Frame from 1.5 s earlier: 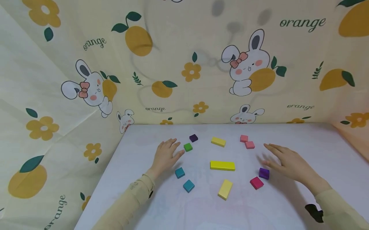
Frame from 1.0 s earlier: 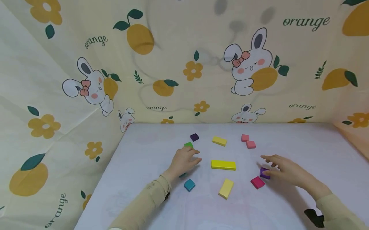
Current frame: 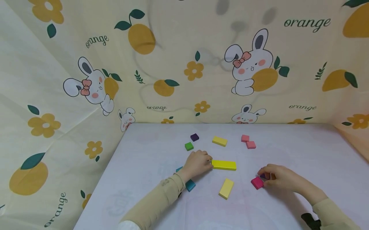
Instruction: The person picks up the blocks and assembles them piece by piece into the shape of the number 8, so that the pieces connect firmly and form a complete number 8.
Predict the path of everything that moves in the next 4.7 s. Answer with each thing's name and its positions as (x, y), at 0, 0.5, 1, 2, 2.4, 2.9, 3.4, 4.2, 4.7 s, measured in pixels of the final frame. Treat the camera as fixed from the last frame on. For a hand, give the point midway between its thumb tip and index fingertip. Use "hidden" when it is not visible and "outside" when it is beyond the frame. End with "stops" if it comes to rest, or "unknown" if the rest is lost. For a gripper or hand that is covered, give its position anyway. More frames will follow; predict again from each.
red square block: (257, 183) (256, 183) (251, 179) (242, 173) stops
right hand: (263, 181) (262, 182) (257, 180) (248, 175) (247, 173) (247, 173) (250, 170) (269, 173) (269, 175)

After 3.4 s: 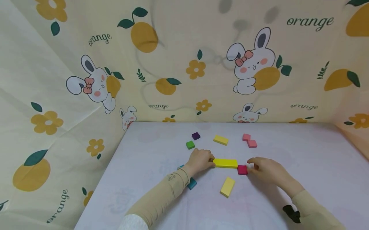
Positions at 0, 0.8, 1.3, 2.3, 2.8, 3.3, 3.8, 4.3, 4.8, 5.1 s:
bright purple square block: hidden (266, 172) (265, 172) (253, 160) (243, 156) (239, 156) stops
right hand: (251, 169) (270, 172) (270, 174) (259, 162) (248, 158) (244, 157) stops

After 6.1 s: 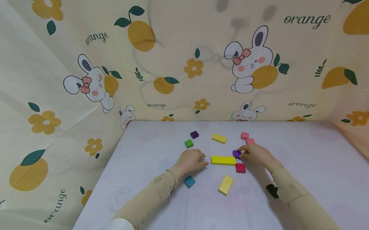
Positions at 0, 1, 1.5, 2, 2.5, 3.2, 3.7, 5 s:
teal square block: (190, 181) (190, 181) (190, 181) (194, 176) (202, 171) (208, 168) stops
left hand: (210, 161) (193, 183) (190, 183) (194, 178) (202, 170) (209, 167) (209, 167) (189, 171)

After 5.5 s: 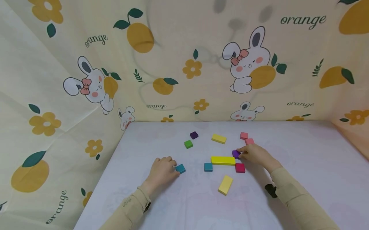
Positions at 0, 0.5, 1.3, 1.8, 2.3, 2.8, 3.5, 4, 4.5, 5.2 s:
teal square block: (180, 169) (181, 168) (187, 162) (195, 156) (204, 152) (208, 152) stops
left hand: (181, 170) (181, 170) (188, 163) (196, 157) (204, 152) (208, 152) stops

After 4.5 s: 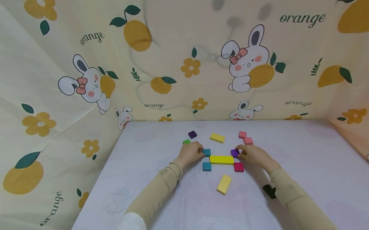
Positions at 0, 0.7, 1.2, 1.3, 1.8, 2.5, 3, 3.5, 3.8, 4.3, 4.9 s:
pink square block: (248, 141) (248, 141) (248, 141) (248, 141) (248, 141) (247, 141) (247, 142) (241, 144) (237, 144) (233, 145) (230, 145)
right hand: (240, 155) (240, 155) (241, 152) (241, 151) (251, 143) (252, 141) (253, 141) (247, 143) (242, 143) (239, 143) (236, 144)

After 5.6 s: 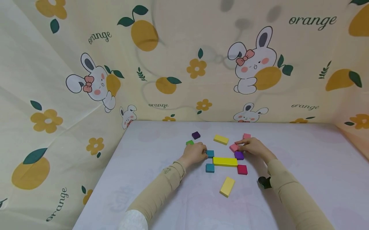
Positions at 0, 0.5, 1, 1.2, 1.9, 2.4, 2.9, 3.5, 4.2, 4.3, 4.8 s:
green square block: (190, 142) (190, 142) (190, 142) (190, 143) (191, 143) (192, 144) (197, 145) (203, 145) (209, 145) (209, 145) (213, 145)
left hand: (210, 154) (210, 154) (208, 151) (203, 146) (194, 142) (195, 143) (199, 144) (205, 144) (211, 144) (211, 144) (214, 145)

